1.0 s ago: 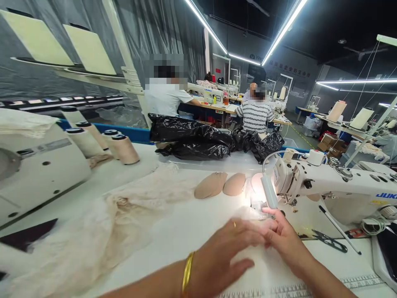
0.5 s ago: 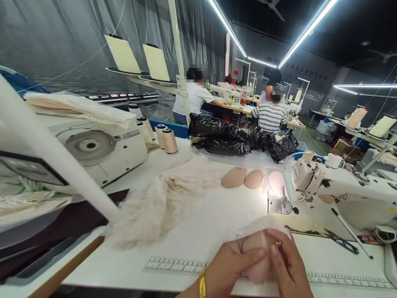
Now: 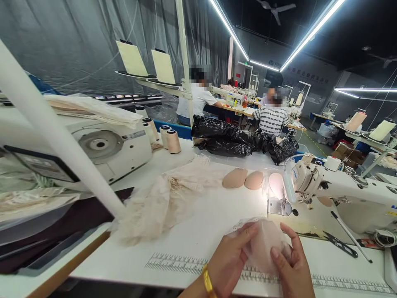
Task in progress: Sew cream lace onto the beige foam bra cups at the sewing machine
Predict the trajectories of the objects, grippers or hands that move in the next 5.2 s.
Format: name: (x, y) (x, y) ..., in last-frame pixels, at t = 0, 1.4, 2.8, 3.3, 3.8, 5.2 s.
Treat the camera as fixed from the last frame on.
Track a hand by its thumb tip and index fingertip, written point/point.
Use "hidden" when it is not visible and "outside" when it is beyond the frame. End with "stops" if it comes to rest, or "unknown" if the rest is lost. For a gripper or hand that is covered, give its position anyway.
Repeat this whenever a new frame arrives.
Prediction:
foam bra cup with cream lace: (264, 246) (285, 254) (282, 237) (280, 229) (280, 225) (284, 217)
left hand: (260, 224)/(265, 222) (272, 273)/(265, 274) (263, 231)/(267, 234) (263, 219)/(268, 221) (266, 216)/(271, 218) (269, 237)/(273, 220)
right hand: (275, 247)/(281, 225) (287, 242)/(283, 240) (293, 218)/(284, 219) (296, 220)/(286, 222) (299, 217)/(289, 214) (297, 213)/(294, 218)

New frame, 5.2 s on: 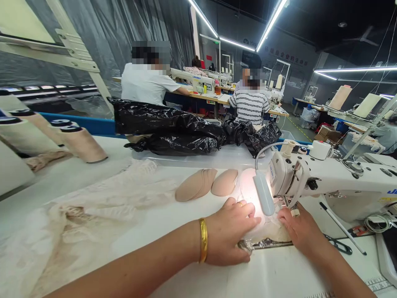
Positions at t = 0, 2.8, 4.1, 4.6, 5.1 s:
foam bra cup with cream lace: (267, 227) (265, 224) (257, 204) (252, 192) (248, 192)
right hand: (283, 218)/(279, 225) (283, 214)/(279, 213) (273, 222)/(266, 221) stops

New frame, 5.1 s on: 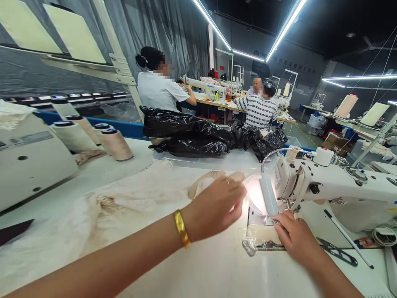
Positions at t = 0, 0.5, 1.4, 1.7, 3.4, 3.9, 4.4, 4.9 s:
foam bra cup with cream lace: (254, 194) (252, 209) (252, 207) (247, 203) hidden outside outside (135, 281)
black thread snips: (337, 252) (337, 252) (337, 252) (337, 252) (334, 267) (323, 273) (241, 292) (320, 266)
left hand: (237, 199)/(237, 205) (250, 232)/(251, 238) (263, 224)/(261, 223) (243, 225)/(247, 232) unknown
right hand: (279, 225)/(273, 224) (278, 225)/(272, 223) (279, 225)/(274, 223) (276, 229)/(269, 228) (332, 245)/(328, 249) (323, 279)/(322, 271) (247, 285)/(249, 285) (311, 262)/(313, 243)

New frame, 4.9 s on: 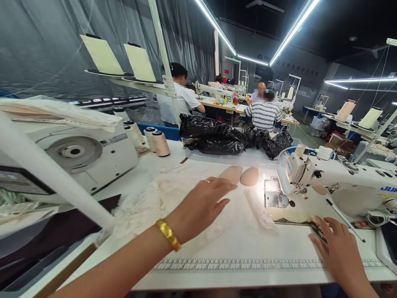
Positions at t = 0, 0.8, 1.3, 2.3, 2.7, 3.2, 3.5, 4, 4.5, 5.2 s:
foam bra cup with cream lace: (202, 225) (228, 198) stops
foam bra cup with cream lace: (261, 210) (266, 248) (257, 240) (257, 237) (263, 234) (262, 210) (270, 210) (274, 212) (275, 212) (275, 206)
black thread snips: (319, 232) (335, 234) stops
left hand: (224, 197)/(235, 188) (275, 227)/(265, 223) (260, 209)/(251, 209) (256, 206)/(255, 202) (273, 228)/(273, 220) (257, 220)/(254, 218) (260, 213)/(259, 216) (269, 211)/(267, 217) (270, 212)/(271, 216) (270, 212)/(273, 213)
right hand: (313, 232)/(314, 221) (278, 214)/(273, 220) (273, 212)/(273, 223) (274, 212)/(268, 218) (279, 218)/(274, 216) (277, 211)/(272, 219) (280, 210)/(274, 215) (285, 215)/(276, 219) (288, 215)/(279, 220) (287, 214)/(278, 213)

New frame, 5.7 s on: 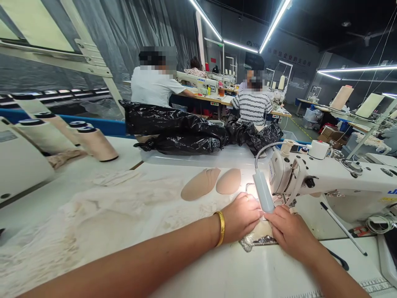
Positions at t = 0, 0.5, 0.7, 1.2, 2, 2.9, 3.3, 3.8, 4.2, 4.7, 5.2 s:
foam bra cup with cream lace: (261, 215) (260, 208) (257, 209) (237, 281) (252, 274) (267, 297) (256, 250) (260, 250) (261, 249) (264, 244) (263, 241)
left hand: (259, 219)/(258, 221) (254, 214)/(256, 215) (247, 218)/(253, 219) (230, 250)/(240, 245) (250, 241)/(260, 246) outside (244, 261)/(246, 268) (248, 252)/(248, 260) (250, 252)/(251, 259) (251, 238)/(251, 244) (245, 227)/(244, 236)
right hand: (276, 224)/(262, 220) (276, 221)/(269, 226) (270, 221)/(266, 221) (253, 283)/(264, 237) (263, 269)/(274, 227) unknown

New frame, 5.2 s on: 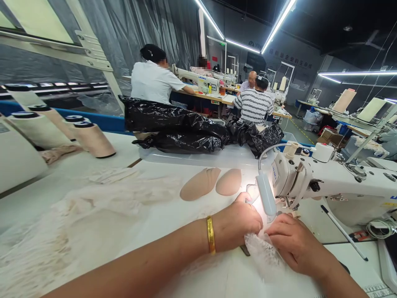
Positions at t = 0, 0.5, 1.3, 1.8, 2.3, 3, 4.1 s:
foam bra cup with cream lace: (264, 244) (265, 233) (269, 225) (261, 224) (264, 228) (266, 221) (268, 222)
left hand: (246, 229)/(244, 239) (245, 219)/(245, 230) unknown
right hand: (278, 240)/(266, 251) (283, 236)/(268, 239) (284, 218)/(276, 217) (270, 240)/(263, 223) (286, 227)/(268, 226) (282, 223)/(267, 209) (287, 215)/(280, 212)

